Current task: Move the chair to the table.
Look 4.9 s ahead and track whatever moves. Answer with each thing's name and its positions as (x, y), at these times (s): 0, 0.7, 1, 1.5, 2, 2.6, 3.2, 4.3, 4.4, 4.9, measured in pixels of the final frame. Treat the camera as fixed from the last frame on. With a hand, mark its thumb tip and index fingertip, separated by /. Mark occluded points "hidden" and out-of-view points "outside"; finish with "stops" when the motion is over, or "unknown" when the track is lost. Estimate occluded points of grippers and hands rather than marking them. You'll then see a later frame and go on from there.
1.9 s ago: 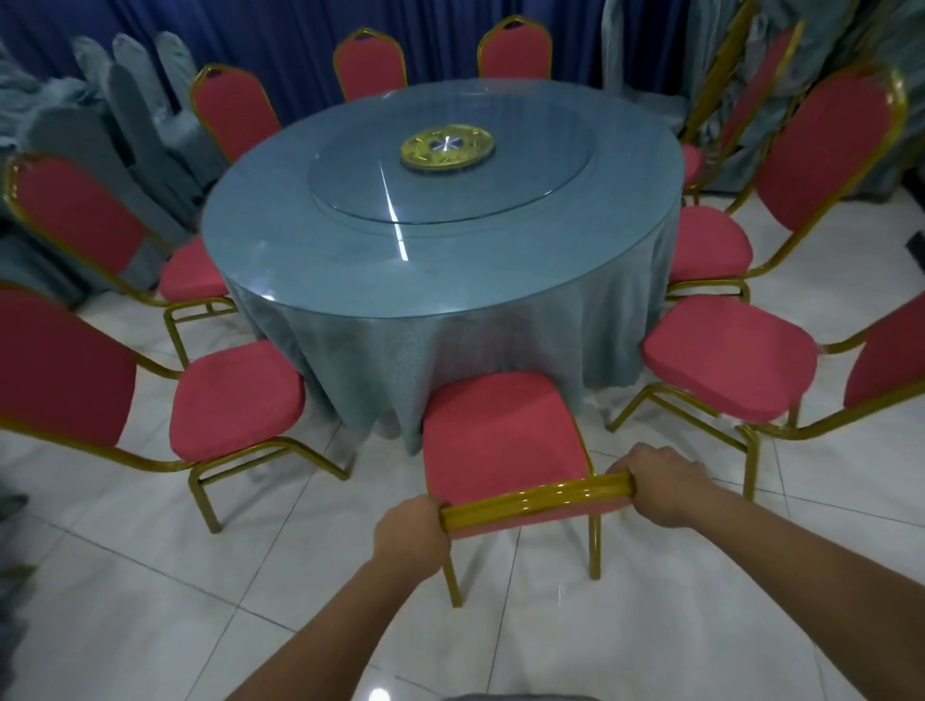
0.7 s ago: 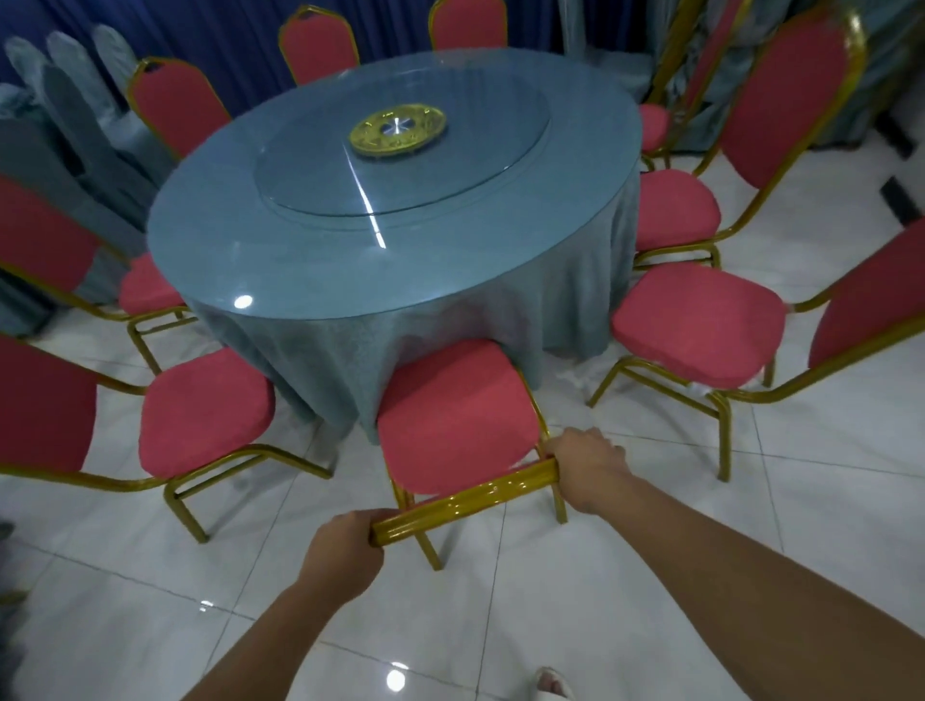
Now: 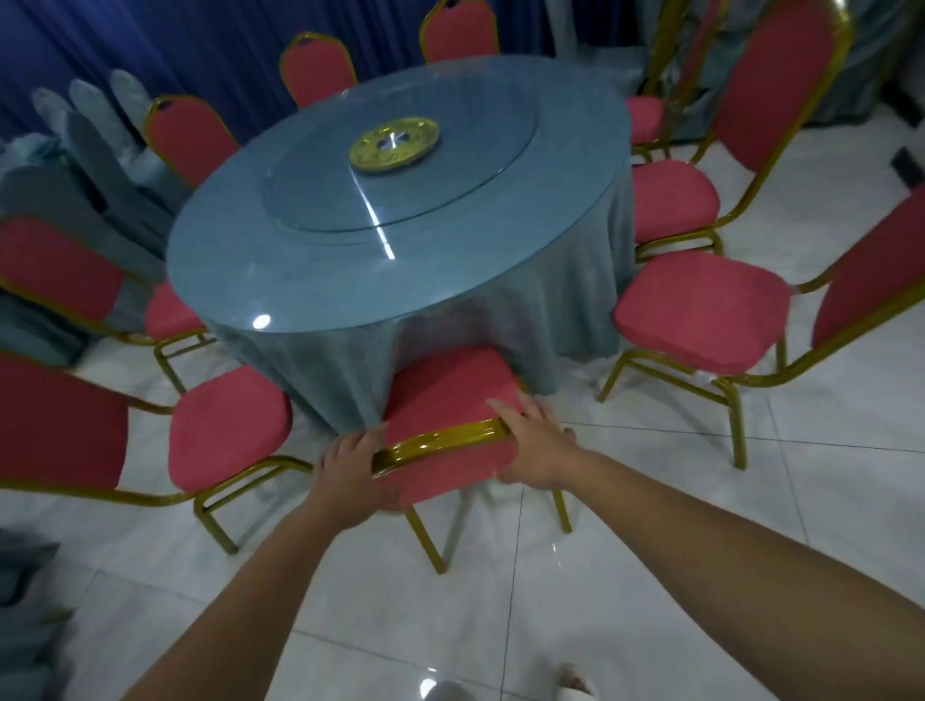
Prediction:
red chair with gold frame: (448, 426) (468, 432) stops
red chair with gold frame: (723, 318) (723, 318) (723, 318) (723, 316) (717, 308) (752, 349) (665, 373) (618, 311) (621, 312) (611, 300)
left hand: (396, 491)/(383, 427) (841, 395)/(831, 342) outside outside outside outside (877, 355)/(875, 338) (787, 245)/(797, 243) (796, 245)/(792, 249) (756, 231)/(751, 230)
right hand: (497, 473)/(487, 401) outside outside outside outside outside outside/(924, 280) (817, 169)/(826, 176) (824, 173)/(833, 181) (791, 161)/(797, 170)

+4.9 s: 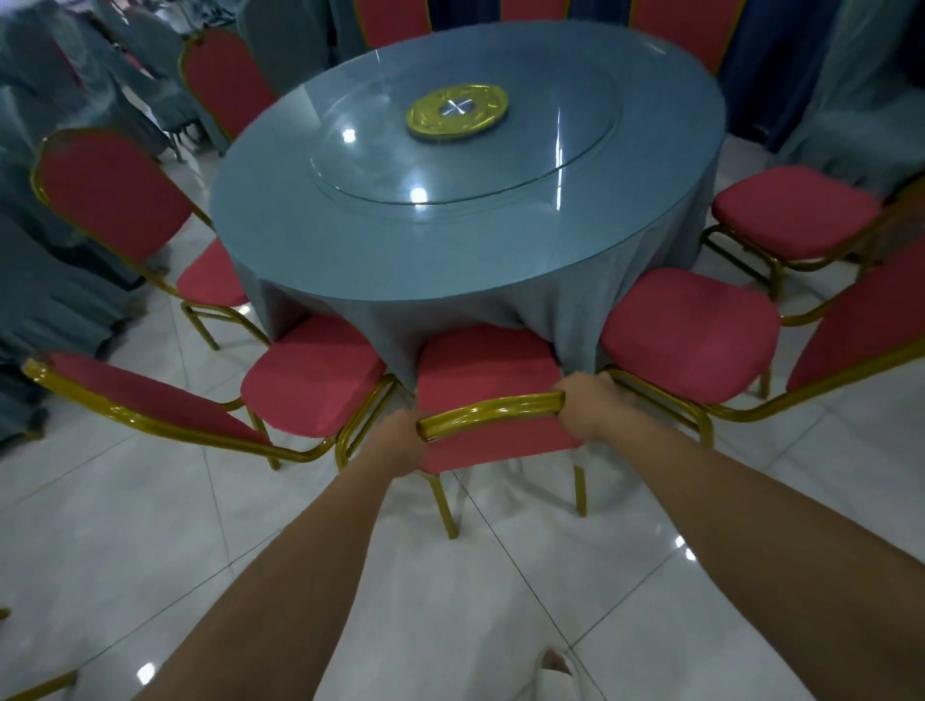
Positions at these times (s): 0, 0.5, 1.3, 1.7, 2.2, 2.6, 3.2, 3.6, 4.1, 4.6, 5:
red chair with gold frame: (715, 344) (715, 344) (715, 344) (717, 335) (708, 341) (700, 335) (676, 301) (681, 303) (657, 314) (656, 311) (663, 313)
left hand: (416, 441)/(435, 437) (607, 468)/(644, 422) outside outside outside outside (907, 235)/(899, 222) (914, 247)/(909, 233) (842, 285)/(839, 282) (847, 274)/(827, 268) outside
right hand: (571, 408)/(556, 423) (738, 496)/(735, 428) outside outside outside outside outside/(915, 174) outside (921, 199)/(903, 210) outside/(886, 201) outside

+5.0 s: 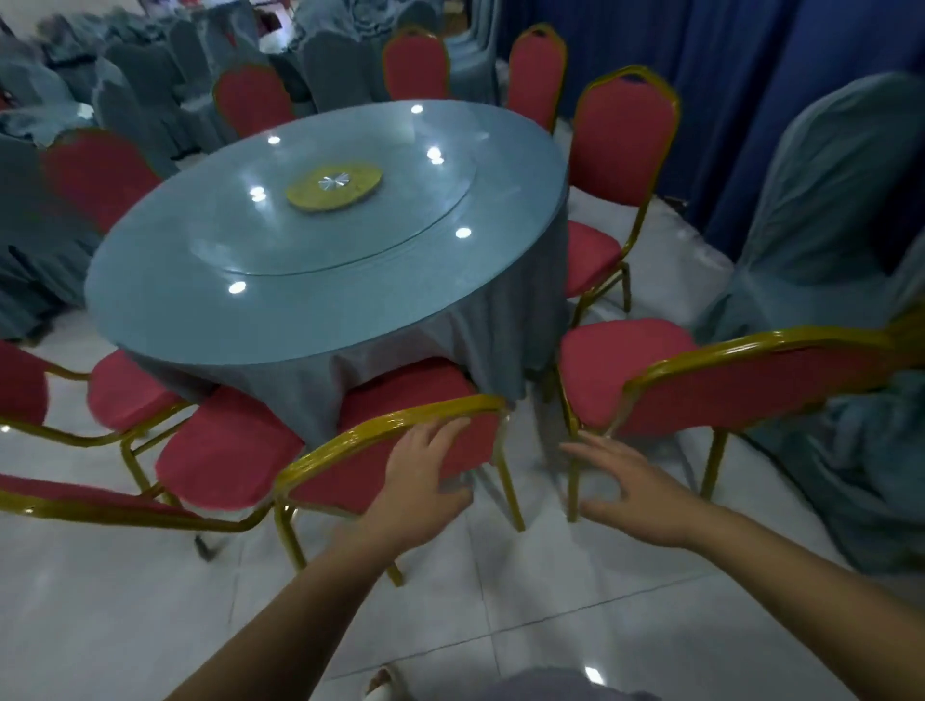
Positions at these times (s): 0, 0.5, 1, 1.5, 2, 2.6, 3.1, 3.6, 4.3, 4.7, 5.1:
red chair with gold frame: (658, 376) (658, 376) (648, 379) (648, 395) (644, 385) (594, 341) (569, 328) (577, 318) (599, 250) stops
red chair with gold frame: (610, 181) (610, 181) (610, 181) (610, 181) (610, 181) (610, 181) (610, 181) (610, 181) (610, 181) (610, 181) (626, 158)
left hand: (470, 488)/(465, 418) (676, 450)/(668, 372) (700, 396)/(703, 366) (752, 418)/(760, 374) (826, 377)/(811, 382) (713, 305)/(706, 276) (676, 278)/(669, 260) (693, 211)/(670, 229) (687, 123)/(673, 121) (665, 88)/(638, 88) (653, 78)/(619, 76)
right hand: (574, 503)/(562, 442) (818, 447)/(818, 383) (860, 362)/(842, 312) (836, 372)/(809, 368) (844, 322)/(828, 326) (735, 240)/(733, 245) (698, 226)/(701, 226) (721, 213)/(681, 202) (738, 86)/(725, 83) (712, 70)/(701, 64) (676, 52)/(663, 46)

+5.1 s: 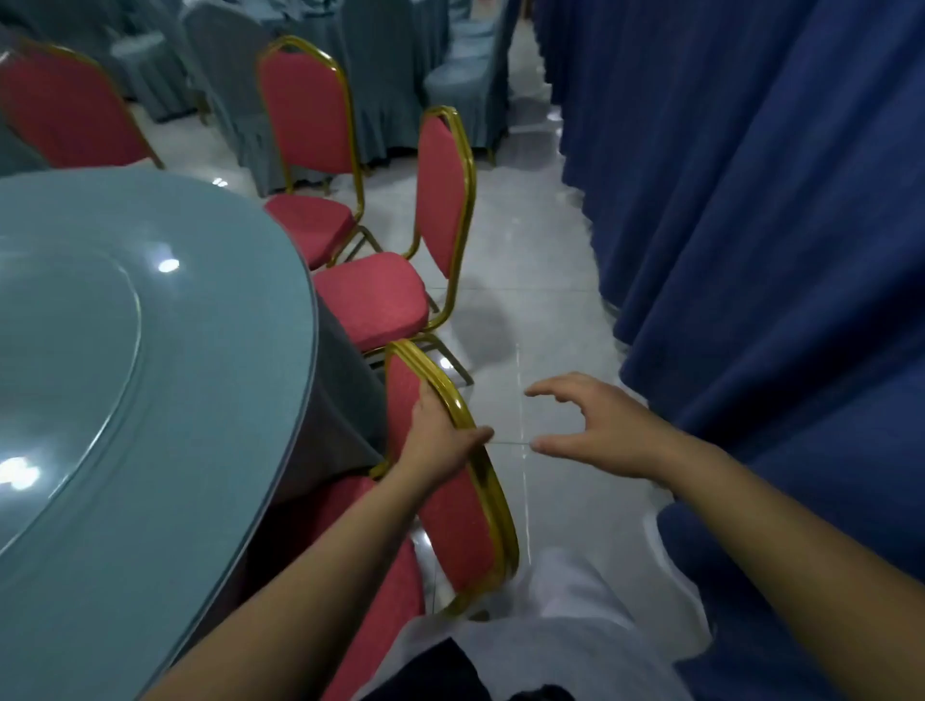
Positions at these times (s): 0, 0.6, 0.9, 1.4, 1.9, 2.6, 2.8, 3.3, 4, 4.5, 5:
red chair with gold frame: (434, 528) (359, 563) (388, 543) (413, 521) (392, 518) (396, 538) stops
red chair with gold frame: (405, 278) (405, 278) (405, 278) (405, 278) (405, 278) (405, 278) (405, 278) (400, 247) (402, 253) (465, 278) (434, 295)
left hand: (494, 432)/(435, 375) (500, 471)/(442, 434) (536, 541)/(504, 494) (564, 552)/(528, 496) (522, 538)/(495, 495) (609, 318)/(577, 299) (569, 262)/(534, 248) (490, 155)/(453, 156) (487, 176)/(477, 172) (573, 173)/(549, 159) (531, 192)/(520, 170)
right hand: (528, 440)/(523, 383) (430, 379)/(414, 387) (479, 393)/(470, 391) (537, 402)/(526, 406) (499, 396)/(493, 403) (592, 226)/(575, 217) (581, 183)/(563, 174) (552, 123)/(541, 119) (462, 122)/(431, 115) (512, 138)/(504, 146) (483, 145)/(483, 145)

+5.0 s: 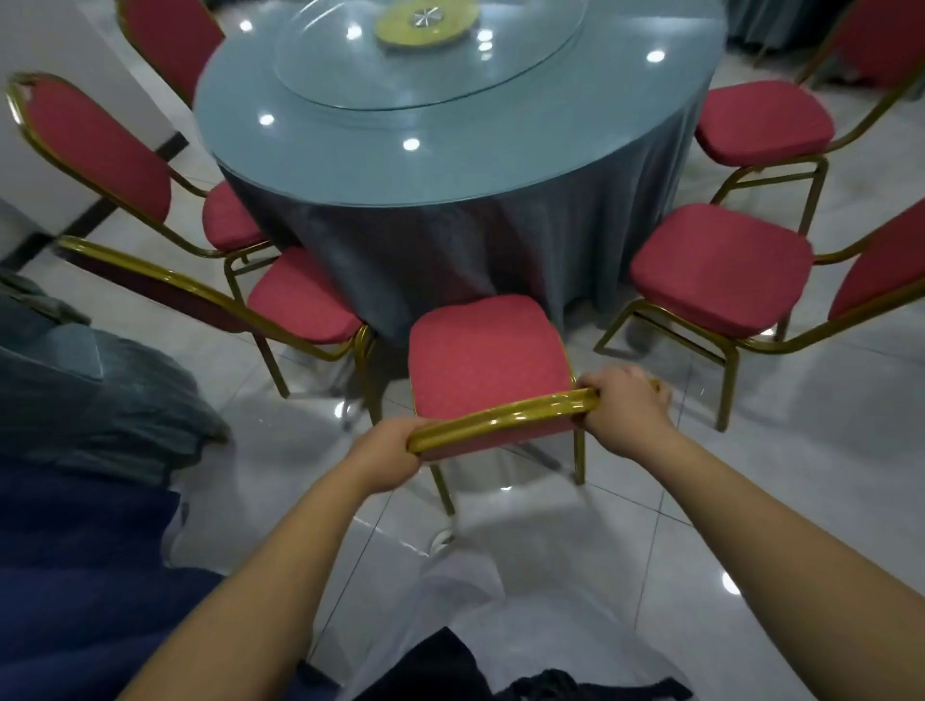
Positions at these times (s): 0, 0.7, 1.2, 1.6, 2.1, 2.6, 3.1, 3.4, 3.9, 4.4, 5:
red chair with gold frame: (491, 379) (483, 311) (484, 322) stops
red chair with gold frame: (744, 272) (744, 272) (744, 272) (744, 272) (744, 272) (758, 273) (743, 273) (738, 274) (682, 254) (656, 258) (642, 252)
left hand: (423, 454)/(457, 439) (383, 333)/(402, 331) (492, 394)/(517, 385) (737, 381)/(756, 344) outside outside outside outside outside (850, 190)/(848, 176) (850, 181)/(859, 153)
right hand: (580, 409)/(575, 407) (539, 300)/(522, 291) (650, 399)/(688, 350) outside outside outside outside outside outside outside/(914, 119) (914, 105)/(897, 110)

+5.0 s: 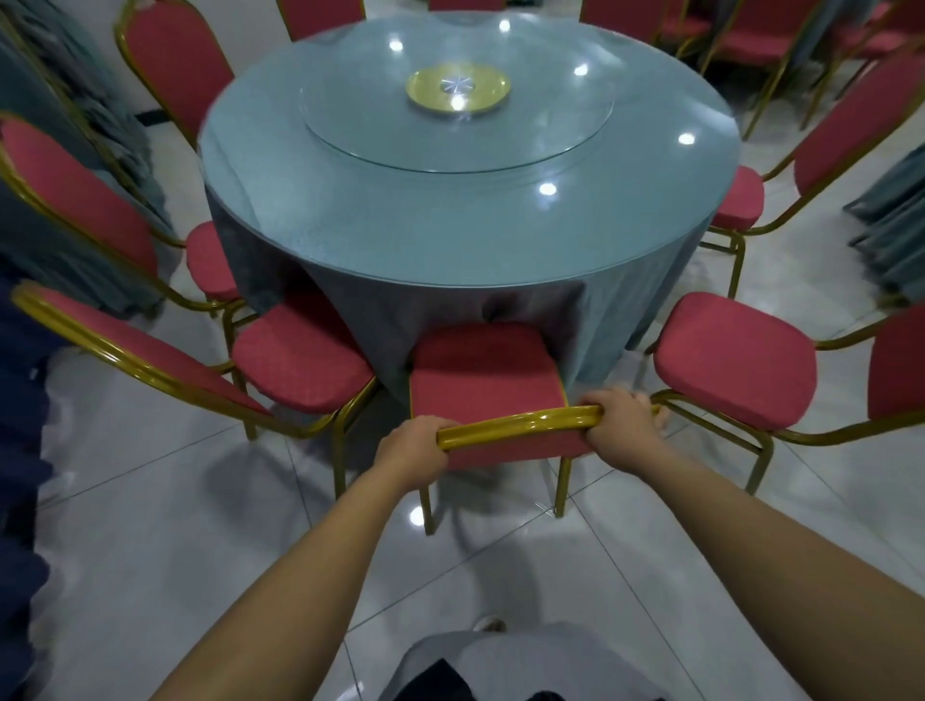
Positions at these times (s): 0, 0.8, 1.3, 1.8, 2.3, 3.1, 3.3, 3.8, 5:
red chair with gold frame: (759, 364) (759, 364) (759, 364) (759, 364) (811, 353) (840, 348) (838, 364) (789, 330) outside
left hand: (442, 453)/(477, 433) (659, 453)/(664, 385) outside outside outside outside outside outside outside
right hand: (593, 429)/(572, 422) (777, 505)/(787, 437) outside outside outside outside outside outside outside

